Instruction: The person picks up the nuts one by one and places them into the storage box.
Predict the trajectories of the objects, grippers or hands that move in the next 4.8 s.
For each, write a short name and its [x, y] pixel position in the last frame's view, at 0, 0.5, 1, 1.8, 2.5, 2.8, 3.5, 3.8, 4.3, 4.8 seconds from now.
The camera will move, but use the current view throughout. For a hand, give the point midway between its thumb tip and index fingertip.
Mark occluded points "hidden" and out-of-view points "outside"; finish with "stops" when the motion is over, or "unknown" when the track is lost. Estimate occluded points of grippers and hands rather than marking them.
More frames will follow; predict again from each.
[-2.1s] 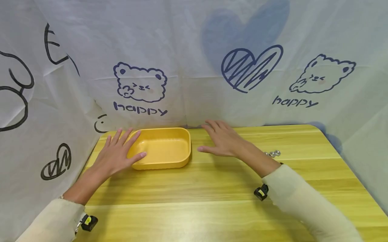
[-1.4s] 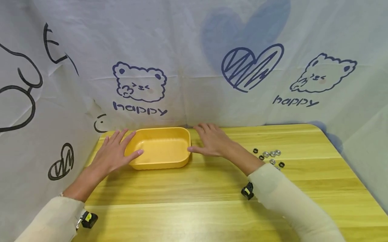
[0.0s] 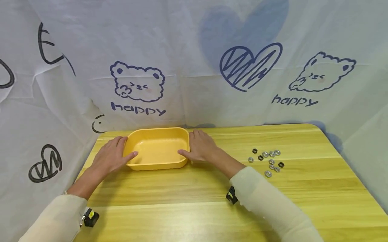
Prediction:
yellow plastic storage box: [156, 149] [157, 148] [157, 148] [157, 149] [158, 149] [160, 149] [167, 150] [171, 152] [177, 153] [183, 154]
left hand: [134, 143] [131, 144] [127, 147] [128, 149] [128, 149] [130, 149] [137, 149] [141, 150] [147, 152] [153, 155]
right hand: [184, 143] [187, 143] [188, 143] [188, 144] [188, 145] [190, 145] [196, 144] [200, 145] [206, 146] [213, 148]

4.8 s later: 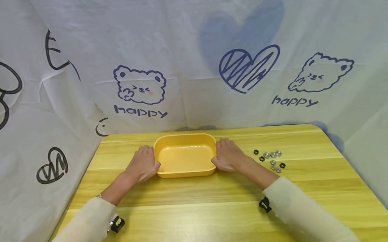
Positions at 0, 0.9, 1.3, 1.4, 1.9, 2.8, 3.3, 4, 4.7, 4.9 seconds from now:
yellow plastic storage box: [185, 155] [195, 156] [198, 157] [199, 157] [202, 159] stops
left hand: [155, 156] [164, 157] [167, 157] [167, 158] [170, 160] stops
right hand: [214, 149] [223, 150] [228, 153] [229, 153] [232, 155] [233, 155] [233, 154] [238, 148] [246, 153] [248, 155]

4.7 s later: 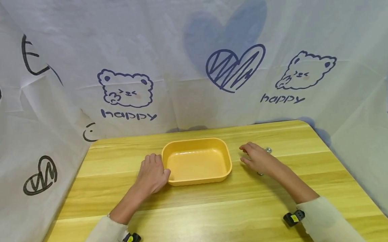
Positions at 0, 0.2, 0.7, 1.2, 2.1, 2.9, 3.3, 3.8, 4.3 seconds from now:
silver hex nut: hidden [242, 159] [242, 159] [242, 158] [242, 158] [243, 157] [242, 156] [241, 150] [233, 146]
right hand: [237, 152] [239, 154] [239, 156] [239, 158] [239, 158] [239, 157] [239, 155] [237, 151] [230, 146]

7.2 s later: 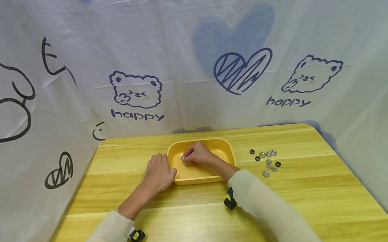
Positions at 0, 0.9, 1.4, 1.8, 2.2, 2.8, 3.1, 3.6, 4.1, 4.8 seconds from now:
right hand: [183, 158] [183, 162] [184, 161] [184, 160] [185, 155] [196, 147] [207, 141] [220, 139] [229, 140] [242, 145]

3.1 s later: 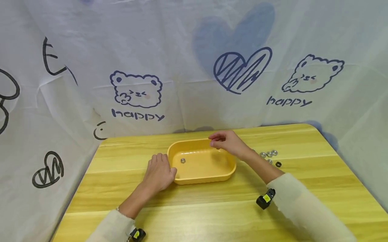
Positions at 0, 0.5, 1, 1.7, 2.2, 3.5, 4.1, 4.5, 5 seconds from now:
black hex nut: [253, 151] [253, 151] [253, 151] [253, 151] [253, 151] [252, 150] [251, 149] [250, 146] [245, 142]
right hand: [207, 140] [220, 138] [229, 140] [242, 144] [247, 148] [247, 150] [246, 149] [246, 145] [241, 142]

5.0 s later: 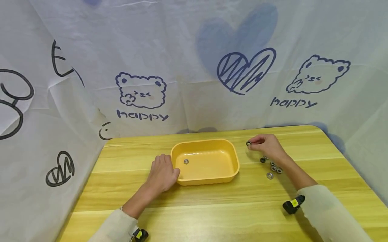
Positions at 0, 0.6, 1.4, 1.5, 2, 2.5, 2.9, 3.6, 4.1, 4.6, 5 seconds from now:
black hex nut: [248, 143] [231, 142] [211, 147] [210, 147] [203, 148] [196, 151] [191, 156] [190, 160] stops
right hand: [244, 143] [229, 143] [209, 148] [208, 148] [202, 149] [196, 151] [191, 156] [191, 160] [191, 161] [195, 160] [197, 161]

